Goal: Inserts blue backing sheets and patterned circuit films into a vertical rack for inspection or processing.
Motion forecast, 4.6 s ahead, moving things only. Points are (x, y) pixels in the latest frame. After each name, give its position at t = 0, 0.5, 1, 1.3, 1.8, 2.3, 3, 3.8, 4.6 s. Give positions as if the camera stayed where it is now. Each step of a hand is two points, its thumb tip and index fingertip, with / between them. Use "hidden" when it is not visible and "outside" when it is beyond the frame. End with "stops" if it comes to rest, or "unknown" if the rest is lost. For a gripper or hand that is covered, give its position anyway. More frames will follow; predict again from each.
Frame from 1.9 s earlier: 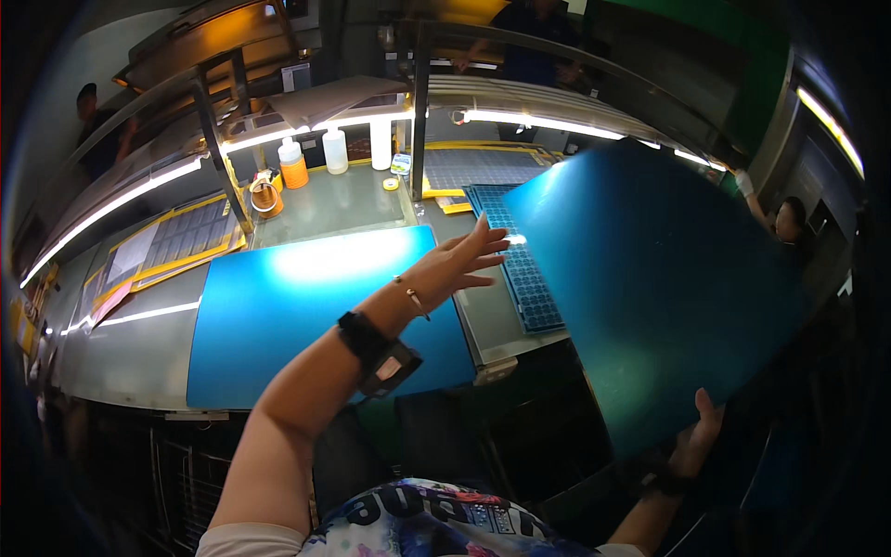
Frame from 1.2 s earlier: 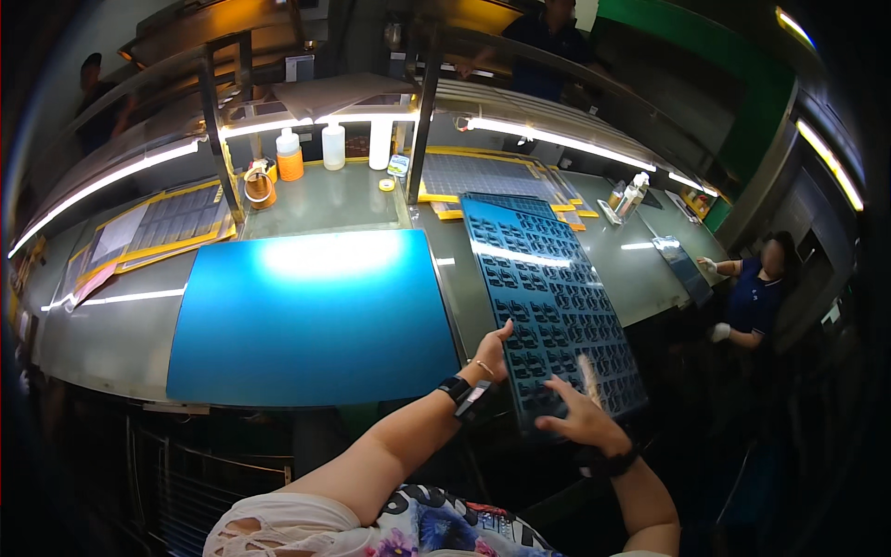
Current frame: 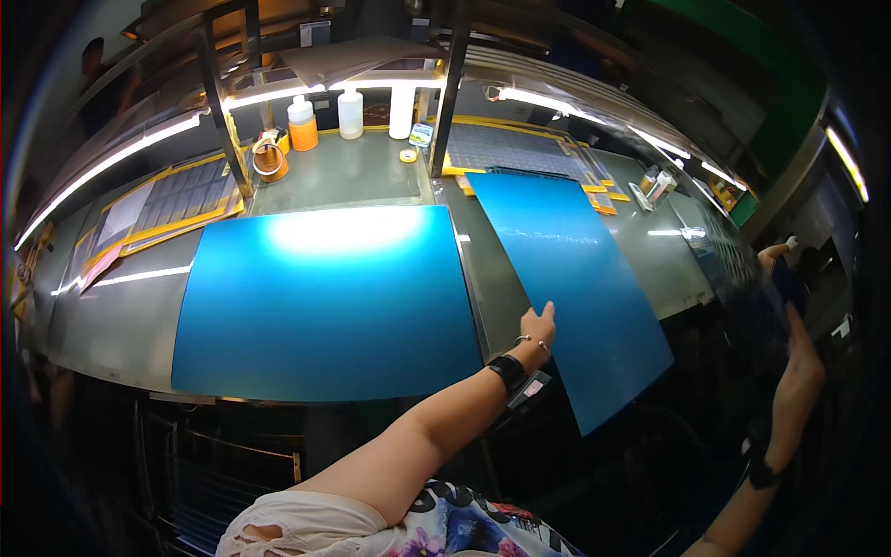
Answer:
clear film with large black patterns: (724, 258) (469, 311) (347, 318) (337, 317) (351, 331) (318, 330) (303, 332) (319, 320) (321, 323)
left hand: (551, 298)/(534, 307) (296, 246)/(335, 261) (181, 345)/(183, 340) (171, 359)/(170, 356) (170, 387)/(167, 391) (162, 390)/(160, 389) (183, 397)/(178, 396) (182, 409)/(188, 422) (222, 261)/(207, 248)
right hand: (794, 345)/(790, 309) (616, 392)/(603, 377) (527, 417)/(515, 400) (485, 406)/(482, 409) (489, 400)/(499, 402) (484, 399)/(492, 396) (500, 395)/(508, 400) (477, 286)/(460, 261) (459, 247)/(457, 219)

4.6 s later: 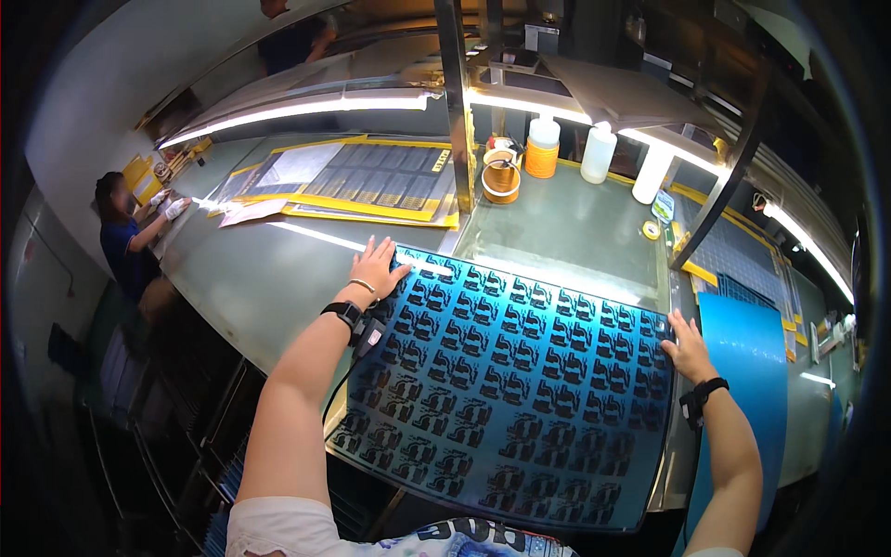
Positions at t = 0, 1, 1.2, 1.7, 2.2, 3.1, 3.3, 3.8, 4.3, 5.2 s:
large blue backing sheet: (745, 376) (745, 376) (745, 376) (745, 376) (745, 376) (745, 376) (745, 376) (745, 376) (742, 435) (698, 416)
large blue backing sheet: (508, 387) (508, 387) (508, 387) (501, 390) (542, 358) (812, 135) hidden hidden hidden hidden
clear film with large black patterns: (508, 387) (532, 396) (532, 396) (505, 401) (563, 392) (816, 137) hidden hidden hidden hidden
left hand: (410, 270)/(393, 247) (407, 254)/(384, 233) (382, 285)/(359, 265) (285, 388)/(299, 390) (301, 376)/(316, 379) (659, 451)/(670, 433) (577, 436)/(584, 426) (557, 458)/(565, 450) (569, 473)/(572, 466) (604, 475)/(630, 456)
right hand: (666, 347)/(673, 316) (619, 541)/(643, 513) (636, 520)/(642, 507) (630, 507)/(619, 503) outside/(648, 519) (853, 196)/(850, 187) (841, 161)/(824, 157) unknown

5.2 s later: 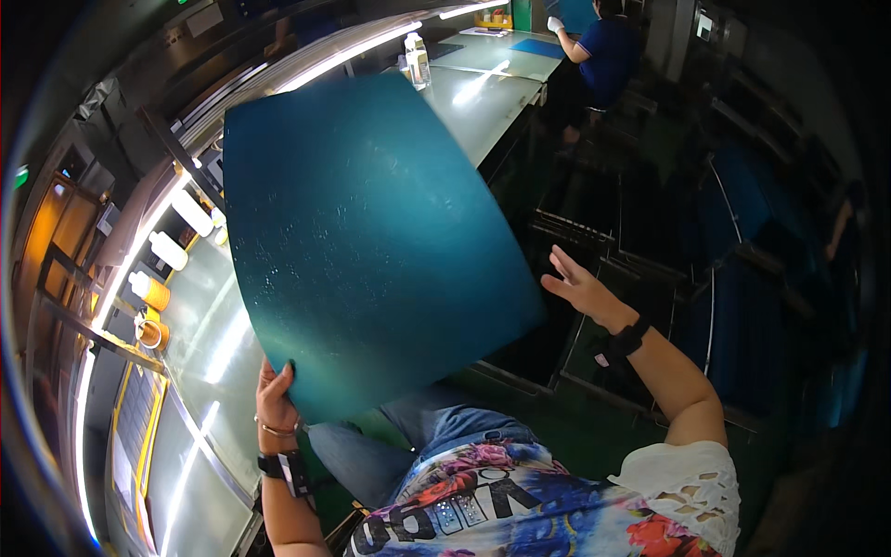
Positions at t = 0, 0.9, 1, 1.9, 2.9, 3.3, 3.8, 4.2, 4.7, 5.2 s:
large blue backing sheet: (369, 244) (595, 228) (589, 238) (539, 228) (544, 247) (544, 243) hidden hidden hidden hidden
left hand: (290, 367)/(287, 341) (356, 305)/(344, 259) (320, 330)/(308, 295) (303, 402)/(278, 376) (299, 405)/(273, 379) (297, 405)/(270, 381) (306, 406)/(279, 382) (292, 402)/(269, 379) (291, 444)/(313, 451) (299, 435)/(318, 445)
right hand: (548, 276)/(556, 249) (689, 268)/(683, 273) (669, 270)/(665, 279) (543, 285)/(553, 294) (533, 283)/(537, 287) (526, 277)/(530, 283) (496, 262)/(493, 263) (483, 257)/(481, 260) (627, 373)/(630, 373) (619, 375)/(623, 375)

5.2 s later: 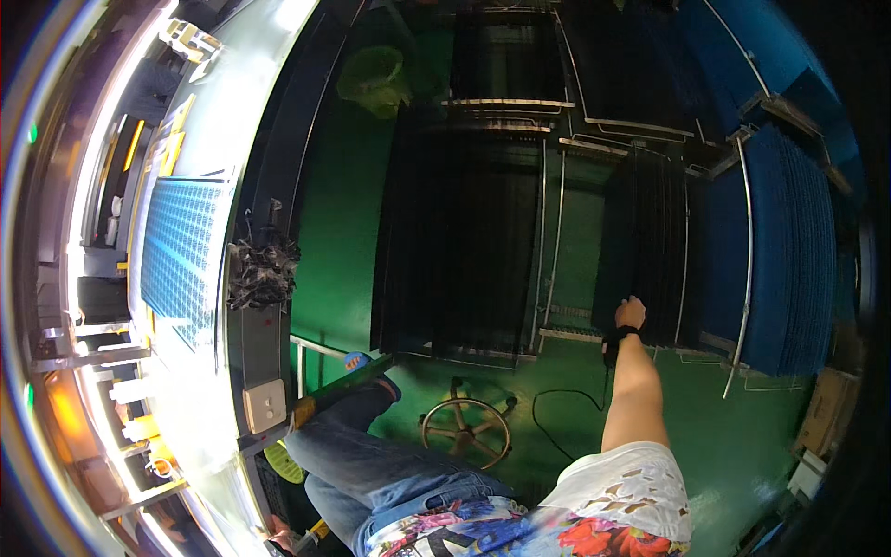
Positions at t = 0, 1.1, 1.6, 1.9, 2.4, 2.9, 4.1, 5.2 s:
narrow blue backing sheet: hidden (134, 245) (184, 399) (259, 449) (271, 444) (280, 436) (258, 450) (234, 473)
clear film with dense round patterns: (181, 253) (181, 253) (181, 253) (181, 253) (199, 287) (249, 266) (249, 237) (251, 240)
narrow blue backing sheet: (181, 253) (181, 253) (181, 253) (181, 253) (199, 286) (249, 266) (249, 237) (251, 239)
left hand: (273, 529)/(296, 520) (236, 505)/(249, 491) (233, 493)/(238, 484) (264, 540)/(267, 534) (273, 537)/(282, 539) (276, 531)/(287, 538) (257, 537)/(263, 543) (288, 500)/(251, 492)
right hand: (623, 298)/(630, 296) (350, 395)/(336, 366) (263, 503)/(265, 500) (215, 362)/(205, 346) (288, 408)/(240, 366) (296, 263)/(298, 254) (301, 228)/(302, 236) (298, 229)/(300, 237)

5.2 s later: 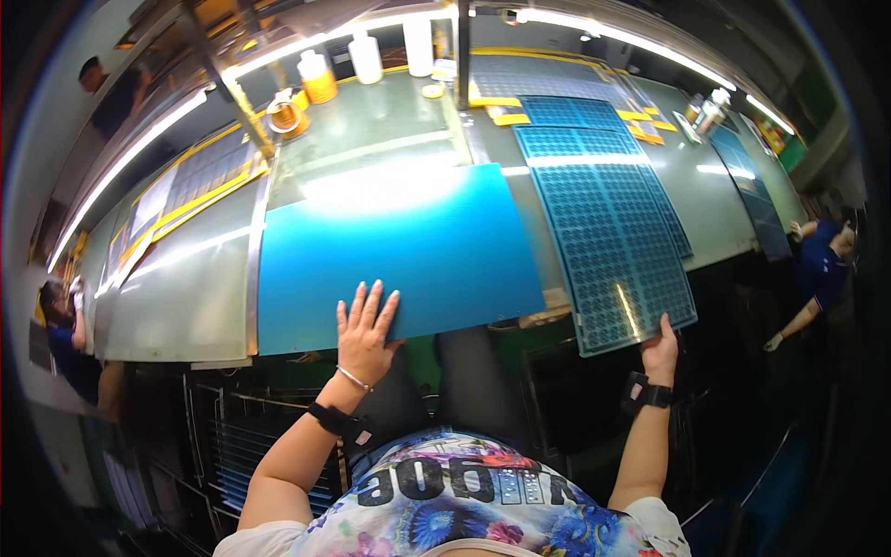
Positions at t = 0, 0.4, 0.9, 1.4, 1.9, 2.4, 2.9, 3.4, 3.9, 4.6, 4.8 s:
clear film with dense round patterns: (607, 230) (625, 241) (794, 217) (627, 213) (619, 219) (616, 216) (602, 232) (602, 234) (605, 221) (606, 240) (609, 238)
narrow blue backing sheet: (607, 230) (620, 239) (784, 212) (616, 210) (607, 217) (605, 218) (591, 234) (590, 237) (597, 224) (590, 243) (590, 242)
left hand: (401, 339)/(396, 294) (479, 319)/(475, 250) (686, 192)/(714, 175) (562, 172)/(568, 181) (562, 217)/(589, 232) (540, 218)/(579, 228) (562, 252)/(560, 247) (566, 262)/(562, 253) (576, 266)/(572, 254) (551, 256)/(546, 248) (548, 256)/(544, 249)
right hand: (667, 312)/(657, 308) (688, 315)/(682, 311) (834, 359)/(835, 294) (619, 368)/(628, 338) (579, 335)/(585, 313) (572, 346)/(577, 320) (663, 316)/(679, 313) (672, 320)/(679, 325) (671, 321)/(669, 333) (680, 337)/(677, 329) (677, 334)/(676, 329)

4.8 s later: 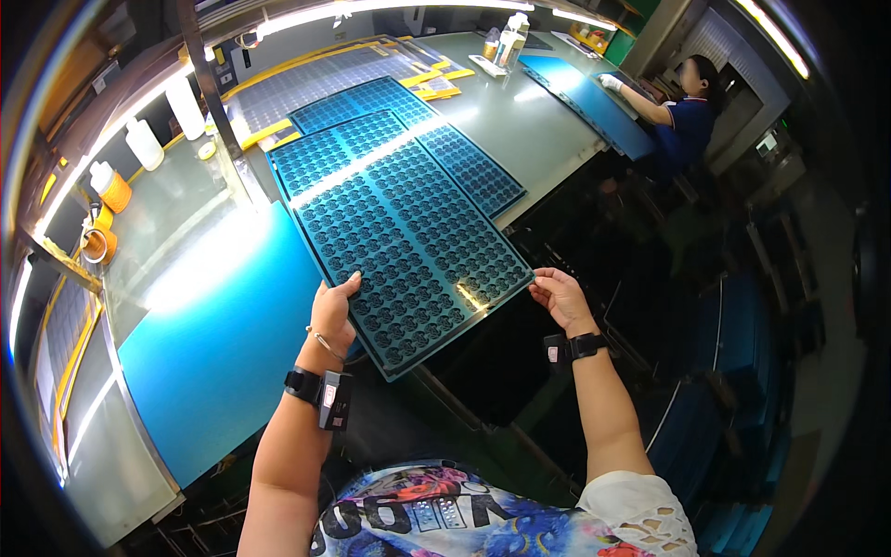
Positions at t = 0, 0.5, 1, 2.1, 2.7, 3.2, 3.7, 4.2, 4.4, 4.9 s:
clear film with dense round patterns: (397, 237) (401, 239) (398, 238) (244, 179) (232, 398) (248, 396) (234, 400) (223, 354) (226, 354) (215, 362)
narrow blue backing sheet: (397, 237) (400, 239) (398, 238) (417, 195) stops
left hand: (358, 274)/(354, 267) (356, 274)/(357, 268) (361, 273)/(358, 267) (215, 281)/(267, 245) (141, 492)/(147, 466) (158, 485)/(163, 482) (173, 496)/(176, 495) (182, 478)/(178, 479) (184, 477)/(182, 480) (191, 470)/(184, 471)
right hand: (540, 277)/(536, 272) (544, 274)/(541, 267) (536, 273)/(536, 269) (644, 206)/(626, 199) (315, 255)/(317, 266) (345, 283)/(343, 268) (385, 421)/(382, 424) (377, 327)/(381, 322) (380, 324)/(388, 322) (389, 315)/(401, 318)

